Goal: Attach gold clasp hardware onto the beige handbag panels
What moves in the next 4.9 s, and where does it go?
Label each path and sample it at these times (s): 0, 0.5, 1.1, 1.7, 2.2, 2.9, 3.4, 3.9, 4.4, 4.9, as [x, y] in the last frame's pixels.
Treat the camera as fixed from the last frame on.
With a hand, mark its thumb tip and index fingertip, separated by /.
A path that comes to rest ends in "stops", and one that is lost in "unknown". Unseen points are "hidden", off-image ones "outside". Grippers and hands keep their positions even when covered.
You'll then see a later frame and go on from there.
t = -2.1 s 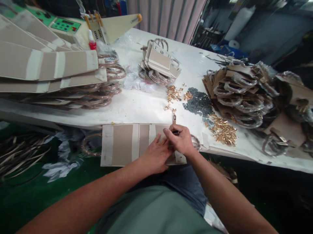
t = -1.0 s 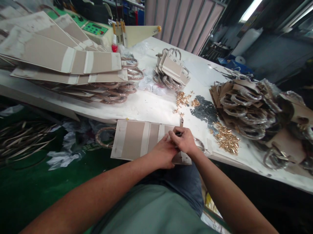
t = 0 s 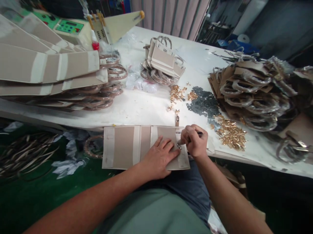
beige handbag panel with handles: [146, 148] [141, 148] outside [191, 178] [173, 159] [151, 158] hidden hidden [195, 165] [197, 155]
slim metal hand tool: [190, 138] [245, 183] [262, 154] [302, 134] [252, 123] [200, 170] [281, 164] outside [184, 129] [189, 123]
left hand: [171, 168]/[180, 150] [170, 159]/[182, 149] unknown
right hand: [188, 125]/[193, 137] [250, 170]/[246, 188] [258, 156]/[238, 99] [306, 112]/[254, 133] [245, 106]/[224, 125] [165, 161]/[180, 129] unknown

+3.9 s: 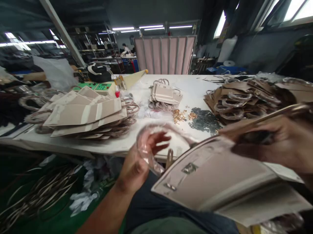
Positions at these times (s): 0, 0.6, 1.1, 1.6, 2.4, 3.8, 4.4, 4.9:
beige handbag panel with handles: [230, 182] [204, 178] [205, 168] [210, 164] [205, 163] [214, 172] [213, 168] [210, 166]
slim metal hand tool: [254, 138] [189, 146] [193, 140] [188, 147] [168, 143] [189, 150] [187, 148] [198, 143]
left hand: [151, 161]/[157, 130] [176, 166]/[179, 166] [179, 158]/[178, 160] [180, 157]/[177, 161] [177, 159]/[176, 163] [180, 161]/[178, 163] [174, 159]/[175, 145] [177, 155]/[179, 146]
right hand: [227, 147]/[224, 139] [188, 151]/[181, 150] [188, 141]/[187, 140] [194, 135]/[196, 145] [160, 142]/[168, 149] [185, 151]/[184, 150] [185, 147]/[184, 148] [184, 151]/[183, 154]

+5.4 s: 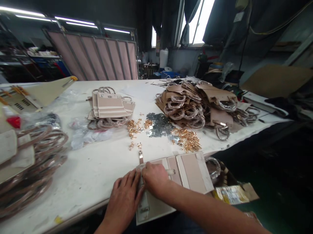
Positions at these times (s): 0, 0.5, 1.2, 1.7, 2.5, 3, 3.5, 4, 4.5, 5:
beige handbag panel with handles: [176, 179] [175, 186] [174, 183] [174, 183] [174, 180] [175, 179] [176, 180] [175, 183] [174, 187] [173, 185]
slim metal hand tool: [167, 148] [174, 140] [191, 135] [194, 144] [202, 136] [203, 139] [206, 145] [210, 151] [211, 151] [186, 131]
right hand: [144, 177]/[143, 175] [172, 142]/[173, 142] [188, 137]/[187, 135] [189, 143]/[189, 143] [199, 137]/[198, 137] [201, 140]/[197, 136] [204, 145]/[201, 144] [208, 152]/[202, 148] [201, 152]/[202, 151] [182, 135]/[182, 134]

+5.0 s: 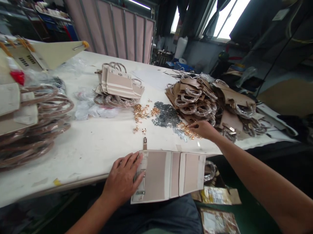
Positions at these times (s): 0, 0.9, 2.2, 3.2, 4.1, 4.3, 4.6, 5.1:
slim metal hand tool: [196, 127] [211, 153] [159, 175] [153, 158] [153, 159] [154, 157] [163, 154] [154, 150]
small silver backing plate: hidden [200, 145] [146, 158] stops
left hand: [141, 170]/[143, 155] [142, 170]/[144, 155] [143, 174]/[143, 157] [141, 165]/[141, 155] [144, 156]/[140, 159] stops
right hand: [190, 129]/[190, 129] [205, 152]/[200, 146] [150, 155]/[151, 160] [146, 158]/[148, 162] [148, 159]/[148, 162] [148, 157]/[148, 161] [162, 139]/[162, 145] [160, 134]/[163, 146]

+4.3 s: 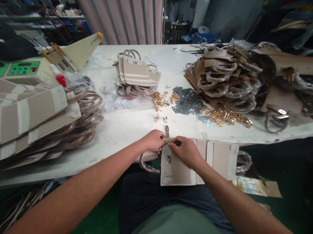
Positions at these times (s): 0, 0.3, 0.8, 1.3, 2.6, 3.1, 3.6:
beige handbag panel with handles: [200, 162] [199, 163] [196, 160] [193, 160] [188, 163] [189, 161] [195, 160]
slim metal hand tool: [178, 143] [190, 141] [179, 137] [176, 125] [160, 131] [168, 135] [171, 129]
right hand: [172, 143]/[172, 146] [188, 125]/[188, 132] [186, 120]/[189, 133] [165, 118]/[174, 130] [150, 133]/[159, 139] [164, 129]/[172, 138] [160, 128]/[167, 137]

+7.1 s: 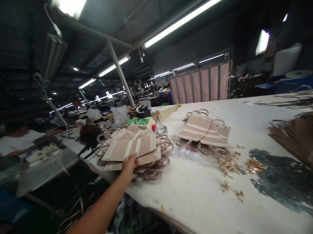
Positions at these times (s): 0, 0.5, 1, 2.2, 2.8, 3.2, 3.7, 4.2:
beige handbag panel with handles: [131, 148] [122, 151] [93, 164] outside outside outside outside outside
left hand: [138, 152]/[136, 154] [117, 149]/[120, 150] [94, 135]/[102, 125] [213, 232]/outside outside [255, 232]/outside unknown

